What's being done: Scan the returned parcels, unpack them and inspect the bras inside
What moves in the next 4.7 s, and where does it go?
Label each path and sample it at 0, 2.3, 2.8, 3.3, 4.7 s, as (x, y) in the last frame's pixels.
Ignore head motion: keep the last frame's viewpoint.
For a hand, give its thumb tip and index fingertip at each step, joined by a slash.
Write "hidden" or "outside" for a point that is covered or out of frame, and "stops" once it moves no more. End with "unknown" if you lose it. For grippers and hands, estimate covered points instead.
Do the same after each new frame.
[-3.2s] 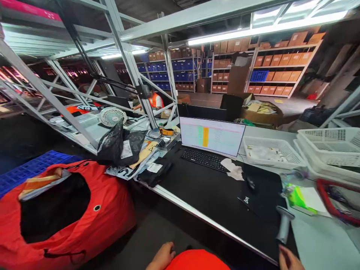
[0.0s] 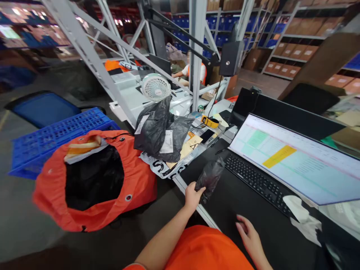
small black parcel: (210, 178) (204, 164) stops
large black parcel: (151, 125) (120, 116) (65, 173) (177, 165) (226, 199)
dark grey mailer parcel: (173, 139) (173, 139) (167, 138) (227, 215) (280, 258)
left hand: (202, 187)/(201, 188) (114, 144)/(115, 150) (60, 210)/(60, 222) (154, 197)/(154, 194) outside/(271, 260)
right hand: (237, 224)/(236, 217) (204, 189)/(204, 184) (168, 147)/(172, 146) (246, 227)/(243, 230) outside

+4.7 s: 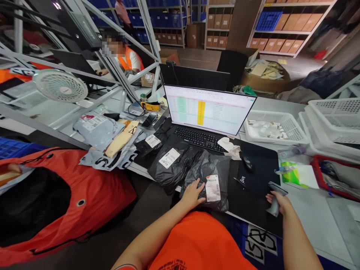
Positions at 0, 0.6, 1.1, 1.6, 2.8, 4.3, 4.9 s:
dark grey mailer parcel: (209, 180) (199, 177) (183, 172) stops
grey barcode scanner: (276, 197) (223, 192) (207, 180) (216, 189) (220, 190) (164, 166) (183, 172)
left hand: (205, 201)/(205, 184) (187, 189)/(189, 187) (163, 185)/(165, 183) (162, 171)/(162, 174) (162, 174)/(163, 175) (163, 175)/(163, 176) unknown
right hand: (268, 187)/(266, 189) (218, 195)/(222, 201) (204, 186)/(206, 187) (213, 194)/(218, 203) (218, 196)/(221, 202) (162, 175)/(164, 173) (182, 179)/(185, 174)

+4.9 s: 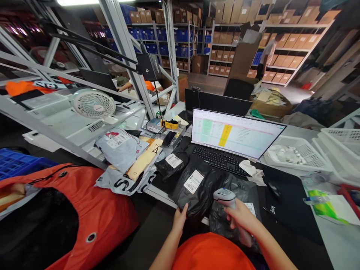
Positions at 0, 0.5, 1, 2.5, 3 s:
dark grey mailer parcel: (236, 204) (249, 215) (254, 210) (270, 211) (262, 205)
grey barcode scanner: (227, 201) (301, 225) (349, 240) hidden outside
black computer mouse: (274, 191) (274, 191) (274, 191) (281, 189) (283, 189)

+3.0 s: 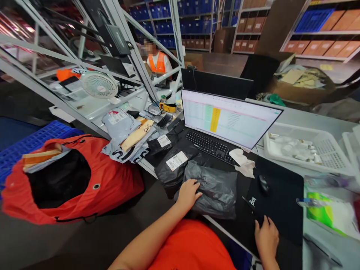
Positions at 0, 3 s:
dark grey mailer parcel: (211, 190) (206, 211)
slim black cutter: (249, 204) (258, 185)
left hand: (199, 193)/(199, 187) (189, 204)/(183, 202)
right hand: (260, 222)/(265, 218) (239, 196)/(247, 202)

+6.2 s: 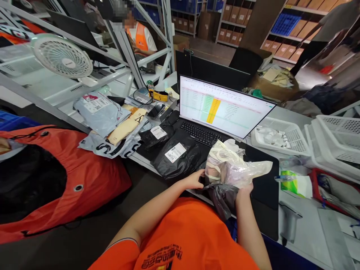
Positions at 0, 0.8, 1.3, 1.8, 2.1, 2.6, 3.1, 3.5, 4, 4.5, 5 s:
dark grey mailer parcel: (223, 197) (210, 181) (218, 172) (216, 175) (231, 176) (223, 199) stops
clear plastic bag with pink bra: (233, 167) (204, 153) (190, 146) (171, 149) (203, 167) (207, 175) (214, 175) (213, 176) (213, 173) (212, 168) (211, 169)
left hand: (203, 187)/(209, 173) (185, 152)/(186, 152) (167, 145)/(169, 146) (158, 150)/(162, 152) (175, 157)/(178, 158) (197, 175)/(190, 166) (193, 173)/(190, 171) (188, 171)/(183, 172) (184, 173)/(184, 170) (226, 194)/(226, 191) (215, 193)/(212, 199)

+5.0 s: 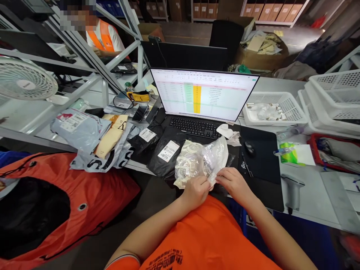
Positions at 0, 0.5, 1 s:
left hand: (209, 185)/(207, 191) (199, 198)/(195, 205) (196, 202)/(195, 204)
right hand: (219, 181)/(213, 179) (235, 160)/(232, 159) (230, 166)/(226, 163)

